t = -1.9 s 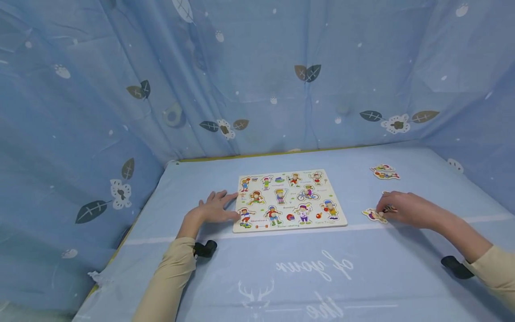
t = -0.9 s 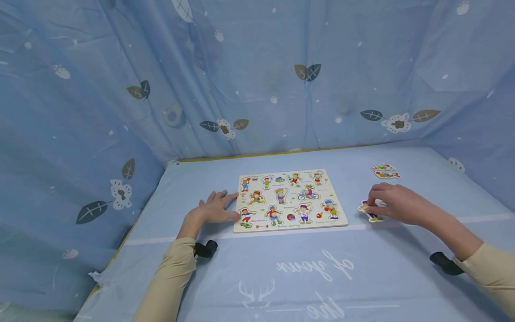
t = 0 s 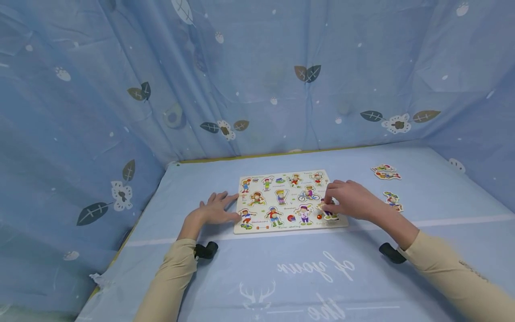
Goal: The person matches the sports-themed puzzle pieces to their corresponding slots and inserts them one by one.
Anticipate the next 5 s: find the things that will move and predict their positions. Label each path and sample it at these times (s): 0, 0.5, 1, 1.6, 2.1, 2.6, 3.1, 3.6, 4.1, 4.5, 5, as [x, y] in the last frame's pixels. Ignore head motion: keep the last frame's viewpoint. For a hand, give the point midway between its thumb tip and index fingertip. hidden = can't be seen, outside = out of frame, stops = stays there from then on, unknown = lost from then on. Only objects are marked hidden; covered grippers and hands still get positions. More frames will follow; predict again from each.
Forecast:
puzzle piece of child in purple cap and shorts: [328, 209] [311, 213] [306, 215] stops
puzzle piece of child with basketball: [387, 174] [387, 174] [387, 174] [387, 174] [387, 174] [387, 174] [387, 174] [382, 173] [381, 172] [376, 172] [374, 175]
right hand: [325, 210] [310, 213] [303, 216] [303, 219] [301, 218] [330, 185] [378, 170] [391, 174] [390, 176] [381, 176] [378, 179]

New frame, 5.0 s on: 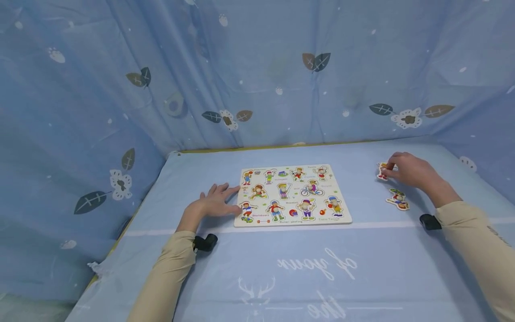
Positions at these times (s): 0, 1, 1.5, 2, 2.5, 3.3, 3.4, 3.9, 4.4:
puzzle piece of child with basketball: [383, 172] [372, 169] [353, 163] [325, 159] [285, 160] [247, 176] stops
right hand: [385, 176] [372, 173] [353, 166] [325, 161] [285, 163] [249, 177] [248, 178] [248, 181] [246, 177]

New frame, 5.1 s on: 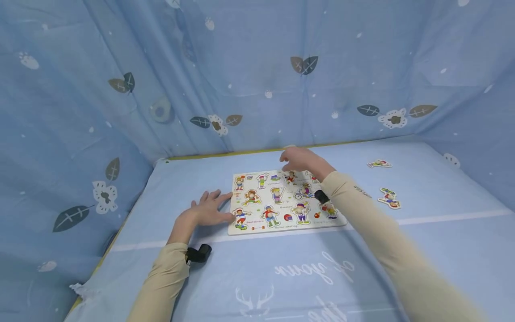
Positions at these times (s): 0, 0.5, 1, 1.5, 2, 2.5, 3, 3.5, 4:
puzzle piece of child in green top: [379, 164] [379, 164] [379, 164] [375, 164] [370, 163] [343, 153] [315, 155] [290, 163] [268, 175]

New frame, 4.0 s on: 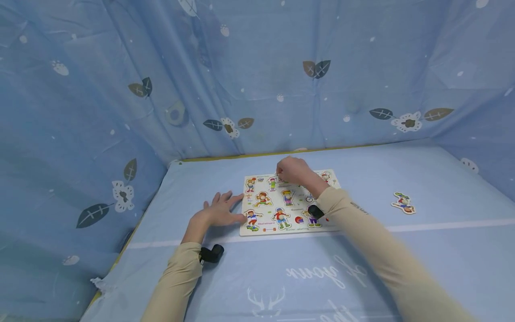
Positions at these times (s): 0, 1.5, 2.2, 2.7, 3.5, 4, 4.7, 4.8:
puzzle piece of skateboarding child: [403, 203] [403, 203] [403, 203] [406, 203] [389, 200] [372, 199] [319, 202] [310, 203]
right hand: [277, 175] [331, 181] [391, 197] [402, 207] [386, 204] [372, 203] [319, 204] [308, 204]

